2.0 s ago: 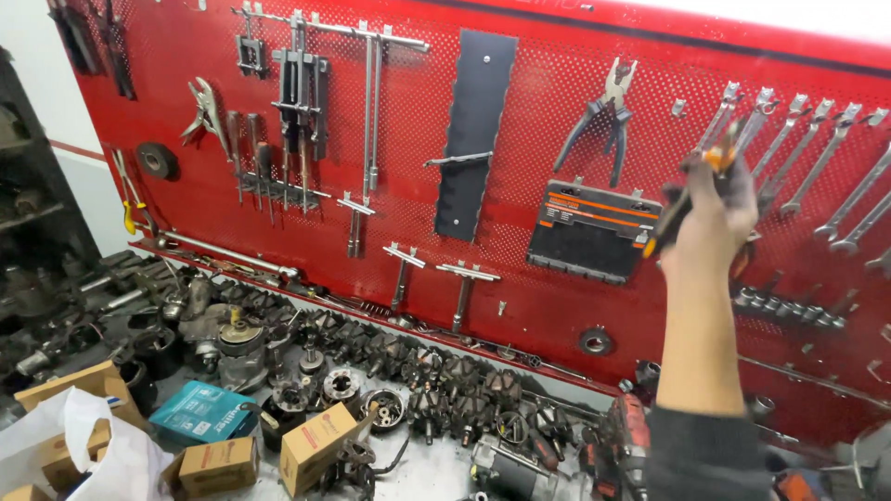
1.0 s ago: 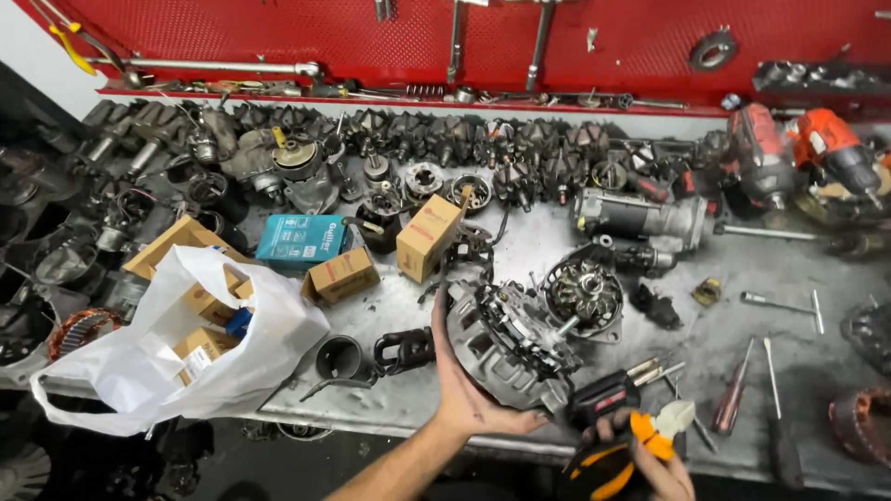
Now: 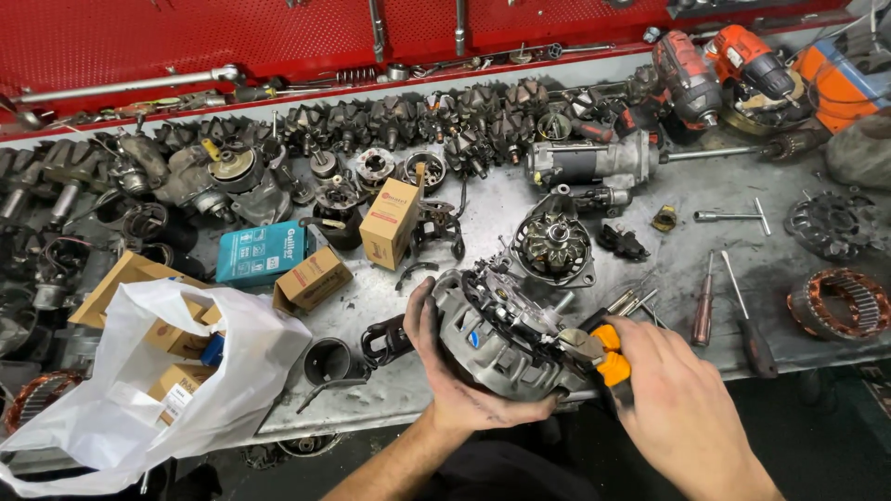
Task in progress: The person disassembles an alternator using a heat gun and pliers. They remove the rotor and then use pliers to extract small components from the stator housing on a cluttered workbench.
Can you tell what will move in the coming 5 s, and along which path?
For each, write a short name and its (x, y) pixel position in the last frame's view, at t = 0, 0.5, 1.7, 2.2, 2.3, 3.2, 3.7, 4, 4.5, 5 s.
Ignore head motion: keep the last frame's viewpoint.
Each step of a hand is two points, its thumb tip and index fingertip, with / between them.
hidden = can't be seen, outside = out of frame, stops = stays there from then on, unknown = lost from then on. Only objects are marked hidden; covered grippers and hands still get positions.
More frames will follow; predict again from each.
orange-handled cutting pliers: (604, 355) (594, 358) (635, 372) (641, 378) (640, 378) (603, 374) (599, 380) (605, 384) (620, 356) (611, 363)
silver alternator rear housing with rectifier: (501, 335) (502, 338) (492, 337) (495, 346) (498, 346) (496, 354) (498, 352) (505, 353) (507, 350) (527, 358)
left hand: (548, 397)/(426, 299) (547, 399)/(431, 307) (525, 398)/(426, 288) (537, 410)/(414, 301) (540, 411)/(412, 301) (527, 383)/(496, 401) (516, 373)/(509, 400) (523, 381)/(520, 401) (526, 394)/(526, 390) (541, 405)/(577, 423)
right hand: (620, 384)/(618, 319) (597, 388)/(608, 333) (597, 377)/(613, 331) (600, 388)/(616, 339) (601, 388)/(619, 336) (609, 414)/(601, 334) (596, 409)/(593, 346) (584, 398)/(592, 346) (587, 373)/(603, 344) (614, 395)/(606, 331)

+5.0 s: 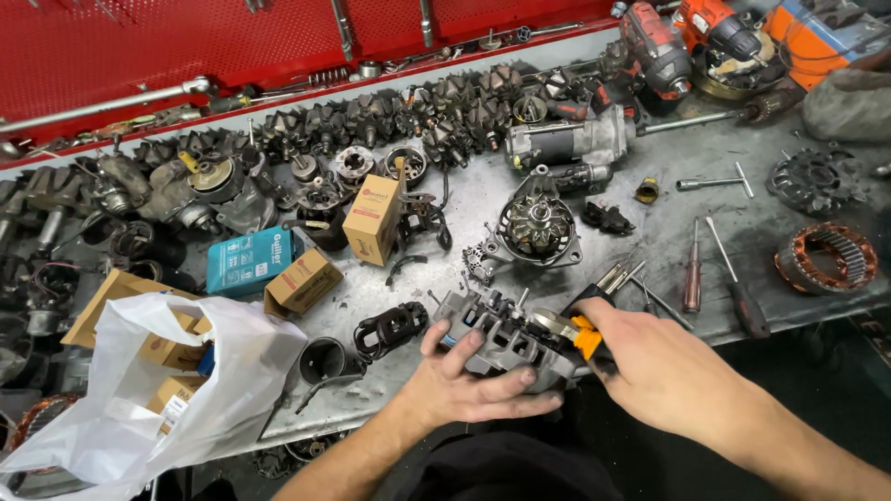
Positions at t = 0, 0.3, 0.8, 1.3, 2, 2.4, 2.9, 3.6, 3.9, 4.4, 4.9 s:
orange-handled cutting pliers: (578, 335) (583, 333) (586, 335) (585, 331) (655, 309) (726, 302) (716, 262) (719, 256) stops
silver alternator rear housing with rectifier: (507, 341) (515, 342) (510, 342) (510, 340) (499, 351) (506, 339) (518, 323) (491, 326) (474, 343) (472, 358) (443, 371)
left hand: (525, 386)/(558, 399) (519, 381)/(559, 400) (514, 377)/(559, 399) (515, 378)/(554, 400) (511, 408)/(457, 303) (528, 393)/(461, 299) (552, 356)/(456, 290) (537, 371)/(430, 307) (508, 393)/(420, 309) (449, 408)/(393, 316) (422, 421)/(387, 312)
right hand: (592, 368)/(581, 307) (614, 367)/(596, 321) (611, 370)/(592, 326) (596, 355)/(592, 316) (652, 336)/(660, 301) (717, 318)/(745, 303) (706, 283)/(736, 264) (574, 360)/(611, 313) (573, 357)/(611, 312) (569, 348)/(614, 307) (578, 355)/(617, 304)

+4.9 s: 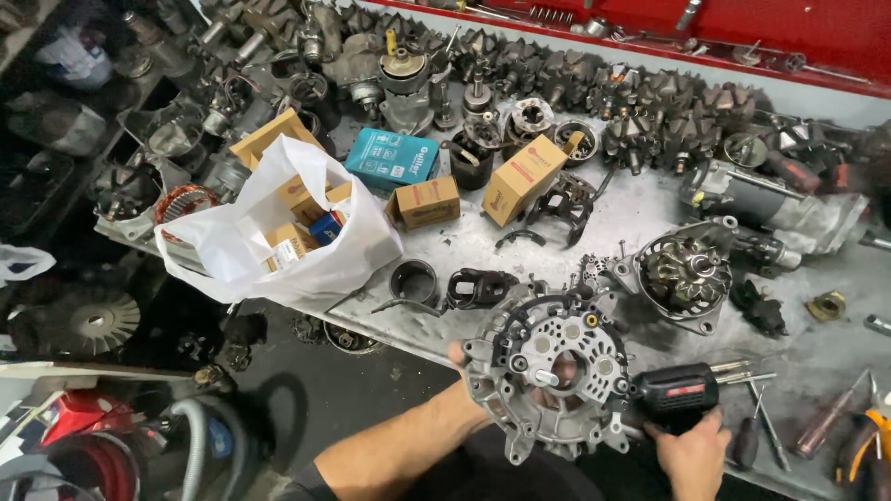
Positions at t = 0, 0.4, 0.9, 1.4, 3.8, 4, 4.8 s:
silver alternator rear housing with rectifier: (551, 373) (563, 356) (573, 355) (571, 357) hidden (625, 492) outside
left hand: (517, 406)/(519, 287) (522, 406)/(543, 282) (557, 423)/(544, 278) (556, 425)/(543, 281) unknown
right hand: (648, 426)/(722, 406) (678, 412)/(723, 395) (577, 435)/(625, 372) (570, 433)/(618, 379) outside outside outside

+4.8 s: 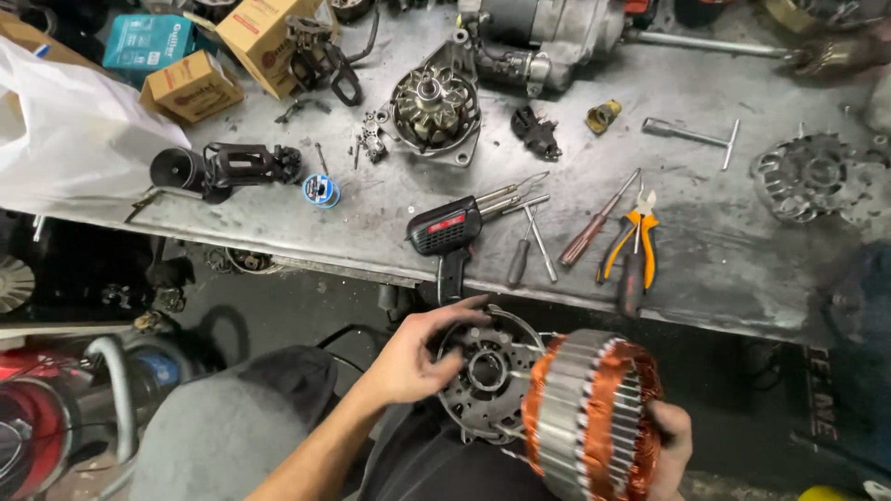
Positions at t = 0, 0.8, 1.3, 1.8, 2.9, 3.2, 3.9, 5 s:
silver alternator rear housing with rectifier: (487, 376) (489, 360) (478, 364) (469, 363) (466, 369) stops
copper-wound stator ring: (592, 415) (514, 356) (512, 374) (499, 371) (498, 371) (494, 381) (477, 375) (469, 362)
left hand: (451, 360)/(482, 318) (467, 422)/(488, 300) (456, 433)/(475, 292) (455, 427)/(461, 298) (446, 424)/(458, 306) (445, 435)/(454, 312) (451, 442)/(455, 312) (442, 435)/(447, 314)
right hand: (661, 404)/(612, 371) (574, 380)/(517, 386) (574, 385)/(530, 386) (559, 362)/(527, 388) (549, 362)/(526, 385) (544, 364)/(521, 385) (537, 356)/(516, 391) (534, 419)/(513, 369)

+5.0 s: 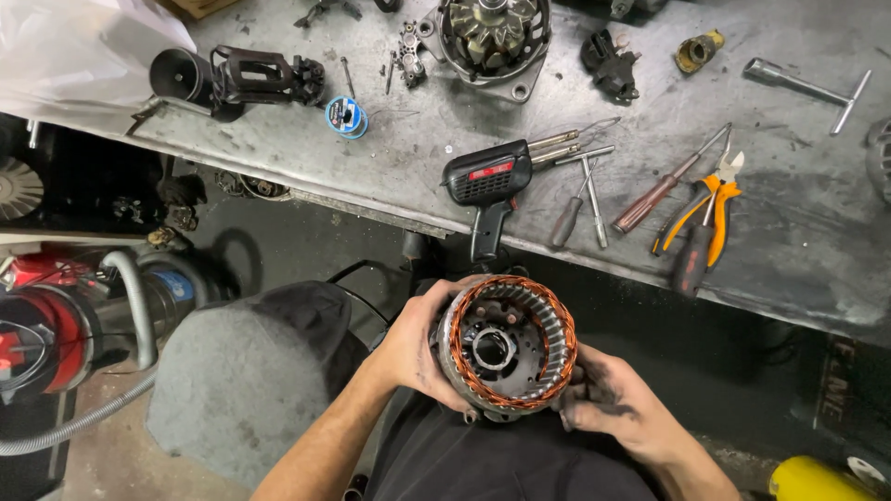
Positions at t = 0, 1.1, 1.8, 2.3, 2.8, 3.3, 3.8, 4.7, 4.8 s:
silver alternator rear housing with rectifier: (493, 349) (497, 356) (498, 360) (501, 347) (507, 344) (508, 345) (513, 342) (501, 345) (503, 343)
copper-wound stator ring: (510, 344) (512, 353) (510, 368) (513, 357) (520, 351) (516, 353) (522, 366) (543, 349) (547, 347)
left hand: (470, 414)/(483, 284) (469, 414)/(489, 286) (454, 417)/(492, 300) (470, 421)/(491, 288) (479, 421)/(496, 288) (477, 422)/(473, 291) (468, 416)/(486, 297) (463, 377)/(488, 294) (465, 377)/(490, 290)
right hand: (568, 406)/(547, 346) (549, 421)/(555, 362) (539, 441)/(530, 294) (536, 430)/(540, 284) (546, 426)/(544, 282) (530, 423)/(542, 286) (533, 434)/(554, 300) (558, 416)/(576, 288) (563, 413)/(578, 287)

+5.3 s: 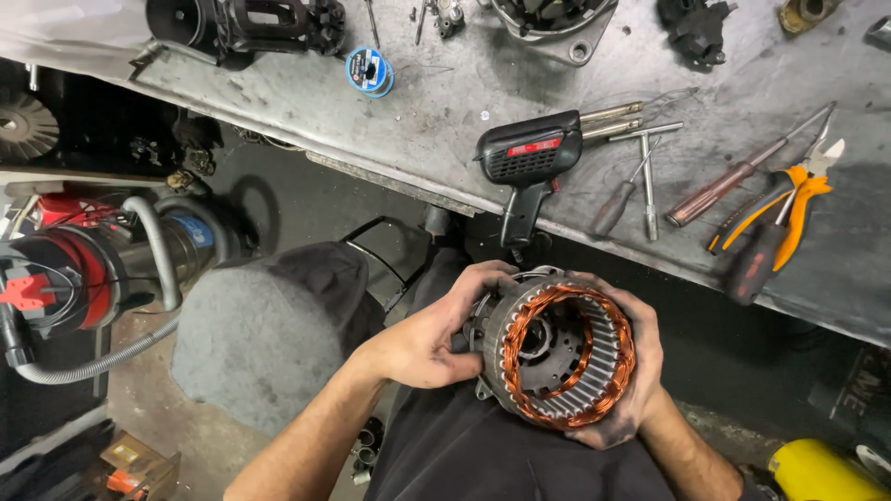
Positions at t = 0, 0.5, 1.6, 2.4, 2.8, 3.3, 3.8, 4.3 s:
copper-wound stator ring: (562, 352) (548, 369) (593, 348) (625, 353) (628, 356) (629, 353) (630, 346) (637, 347)
left hand: (476, 367)/(510, 273) (460, 399)/(510, 297) (525, 406)/(560, 286) (521, 409)/(572, 297) (521, 410)/(570, 302) (519, 406)/(571, 290) stops
right hand: (577, 413)/(608, 289) (562, 442)/(597, 308) (587, 390)/(563, 333) (608, 398)/(602, 323) (614, 394)/(610, 318) (618, 387)/(606, 327) (619, 378)/(614, 321) (633, 382)/(615, 325)

